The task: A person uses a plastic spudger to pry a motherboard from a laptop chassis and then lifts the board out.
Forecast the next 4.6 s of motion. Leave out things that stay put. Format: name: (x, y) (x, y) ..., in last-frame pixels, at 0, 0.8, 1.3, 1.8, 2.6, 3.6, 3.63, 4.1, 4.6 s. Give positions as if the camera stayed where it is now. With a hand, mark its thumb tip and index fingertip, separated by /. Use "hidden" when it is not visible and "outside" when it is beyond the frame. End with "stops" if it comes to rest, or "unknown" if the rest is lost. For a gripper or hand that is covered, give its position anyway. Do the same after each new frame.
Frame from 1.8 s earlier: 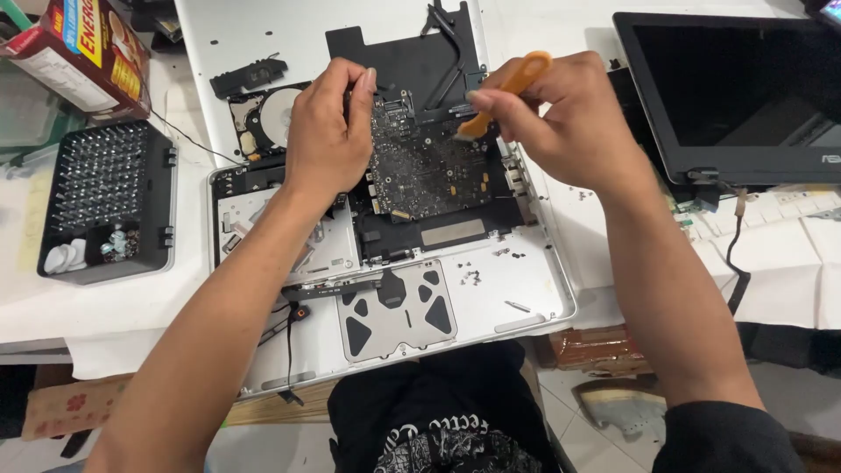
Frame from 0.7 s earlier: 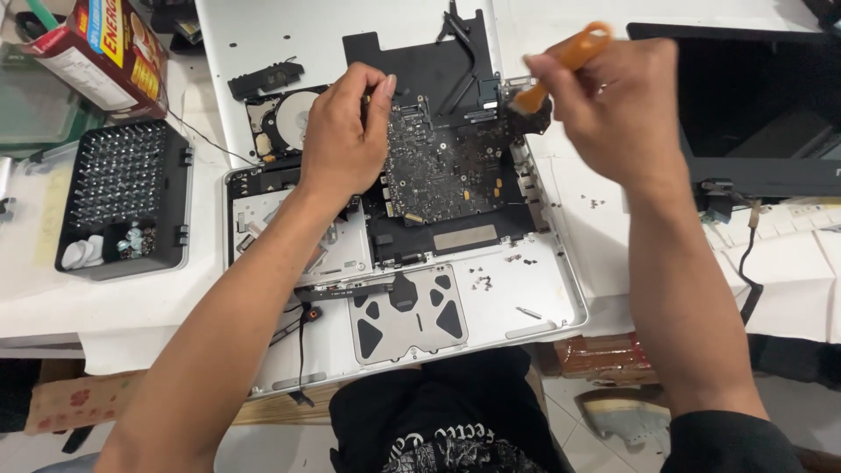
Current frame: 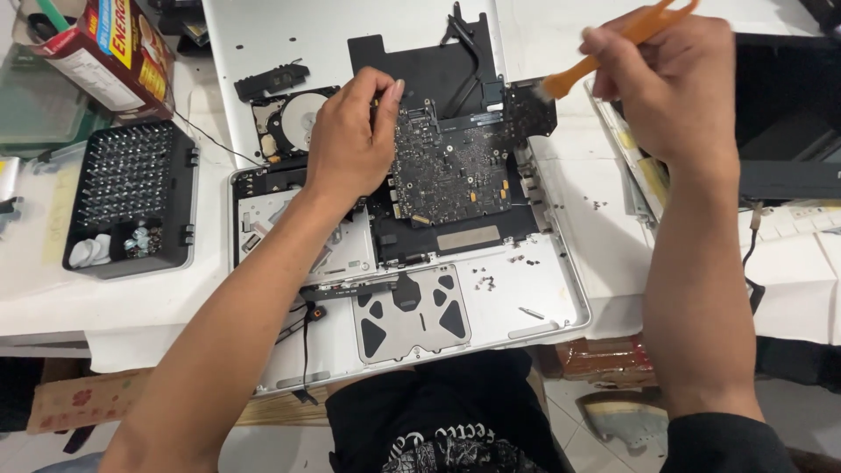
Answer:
orange-handled brush: (612, 49) (577, 69) (565, 82) (554, 95) (530, 125) (501, 177) (501, 177) (487, 167) (472, 164)
right hand: (588, 28)/(590, 71) (553, 60)/(552, 81) (539, 79)/(542, 96) (529, 98)/(526, 103) (505, 136)/(502, 139) (482, 191)/(479, 195) (481, 188)/(480, 194) (468, 174)/(472, 187) (457, 173)/(453, 180)

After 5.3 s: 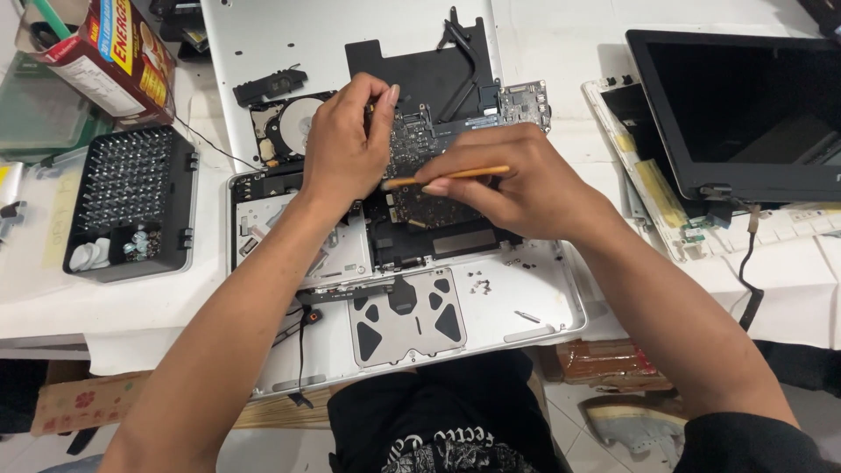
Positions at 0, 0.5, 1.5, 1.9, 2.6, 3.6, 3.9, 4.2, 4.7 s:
orange-handled brush: (445, 176) (438, 207) (452, 170) (469, 128) (462, 140) (449, 139) (447, 148) (445, 174) (448, 181)
right hand: (432, 188)/(417, 180) (426, 224)/(406, 220) (437, 181)/(427, 177) (450, 148)/(441, 130) (447, 162)/(434, 145) (435, 162)/(418, 135) (432, 173)/(416, 146) (428, 198)/(414, 182) (432, 202)/(418, 190)

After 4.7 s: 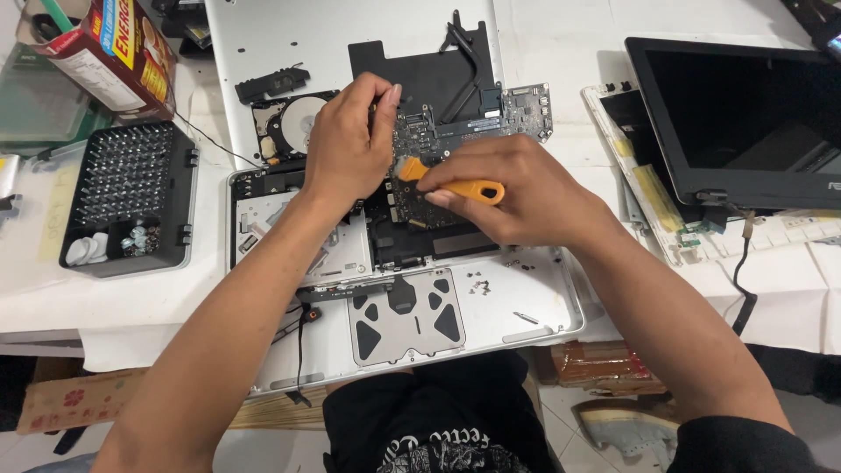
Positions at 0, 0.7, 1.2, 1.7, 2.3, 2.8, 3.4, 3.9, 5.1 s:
orange-handled brush: (449, 181) (457, 181) (449, 192) (454, 200) (466, 195) (500, 191) (529, 168) (559, 123) (604, 84)
black laptop motherboard: (442, 152) (441, 152) (440, 157) (443, 158) (445, 161) stops
right hand: (433, 201)/(420, 189) (437, 199)/(430, 201) (435, 211)/(420, 207) (438, 218)/(426, 222) (444, 212)/(441, 221) (486, 203)/(492, 223) (492, 159)/(518, 189) (527, 134)/(535, 127) (570, 81)/(580, 96)

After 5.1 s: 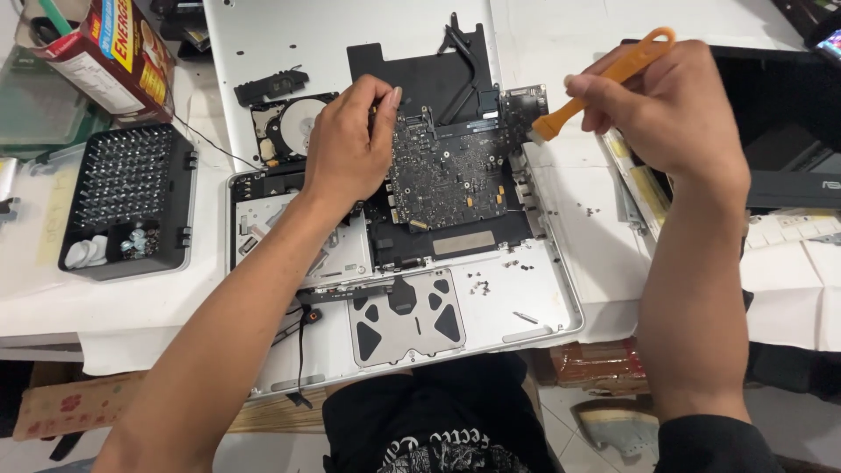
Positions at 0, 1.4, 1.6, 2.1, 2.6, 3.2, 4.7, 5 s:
orange-handled brush: (602, 84) (544, 98) (512, 117) (473, 149) (442, 148) (447, 183) (471, 171) (490, 128)
right hand: (569, 82)/(578, 96) (514, 94)/(520, 105) (488, 119)/(485, 121) (450, 168)/(442, 150) (431, 173)/(414, 144) (435, 197)/(417, 183) (455, 171)/(443, 187) (473, 128)/(468, 140)

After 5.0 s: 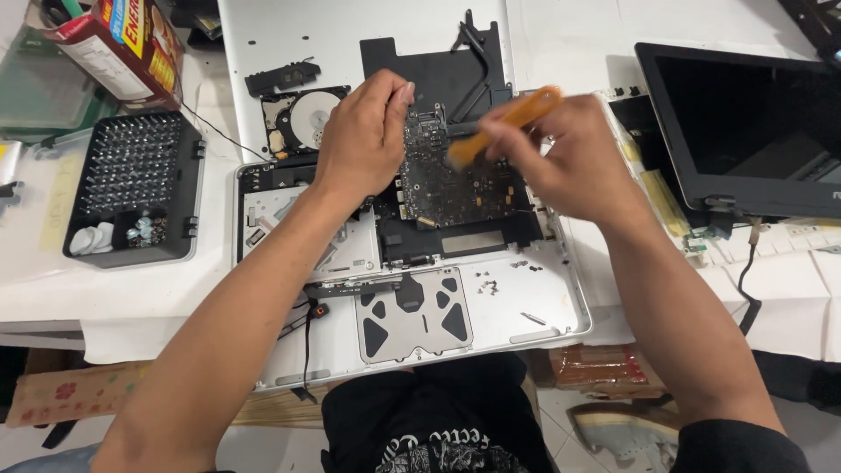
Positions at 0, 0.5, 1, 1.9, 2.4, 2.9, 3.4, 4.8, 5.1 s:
orange-handled brush: (505, 127) (496, 155) (512, 127) (542, 124) (525, 167) (538, 113) (571, 88) (576, 70) (573, 65)
right hand: (487, 127)/(482, 138) (479, 161)/(477, 168) (496, 136)/(482, 130) (516, 130)/(516, 130) (510, 174)/(509, 184) (517, 116)/(515, 129) (548, 85)/(547, 111) (552, 69)/(548, 85) (549, 59)/(550, 104)

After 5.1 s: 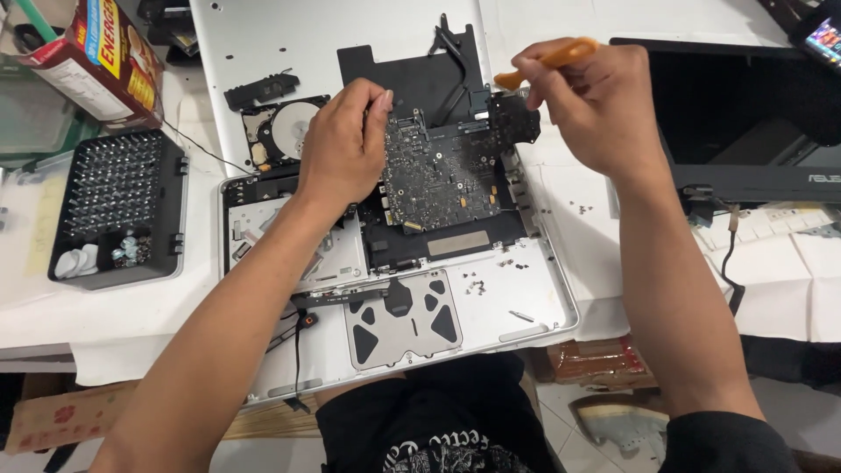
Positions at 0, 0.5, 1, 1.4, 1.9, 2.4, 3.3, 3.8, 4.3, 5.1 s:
orange-handled brush: (547, 64) (579, 44) (555, 62) (563, 64) (638, 20) (622, 46) (605, 38) (563, 88) (551, 113) (542, 131)
black laptop motherboard: (442, 168) (442, 169) (443, 169) (439, 163) (474, 124) (446, 98) (415, 39) (453, 85) (453, 122) (443, 149)
left hand: (384, 98)/(380, 120) (385, 98)/(380, 121) (384, 100)/(382, 121) (376, 91)/(376, 110) (407, 120)/(404, 96) (375, 94)/(362, 71) (364, 91)/(317, 28) (397, 129)/(369, 46) (412, 153)/(410, 107) (386, 103)/(360, 154)
right hand: (523, 60)/(527, 104) (555, 36)/(548, 60) (546, 56)/(533, 79) (523, 78)/(538, 77) (597, 14)/(626, 22) (569, 44)/(606, 54) (535, 55)/(594, 45) (518, 121)/(546, 101) (526, 143)/(524, 135) (513, 159)/(515, 150)

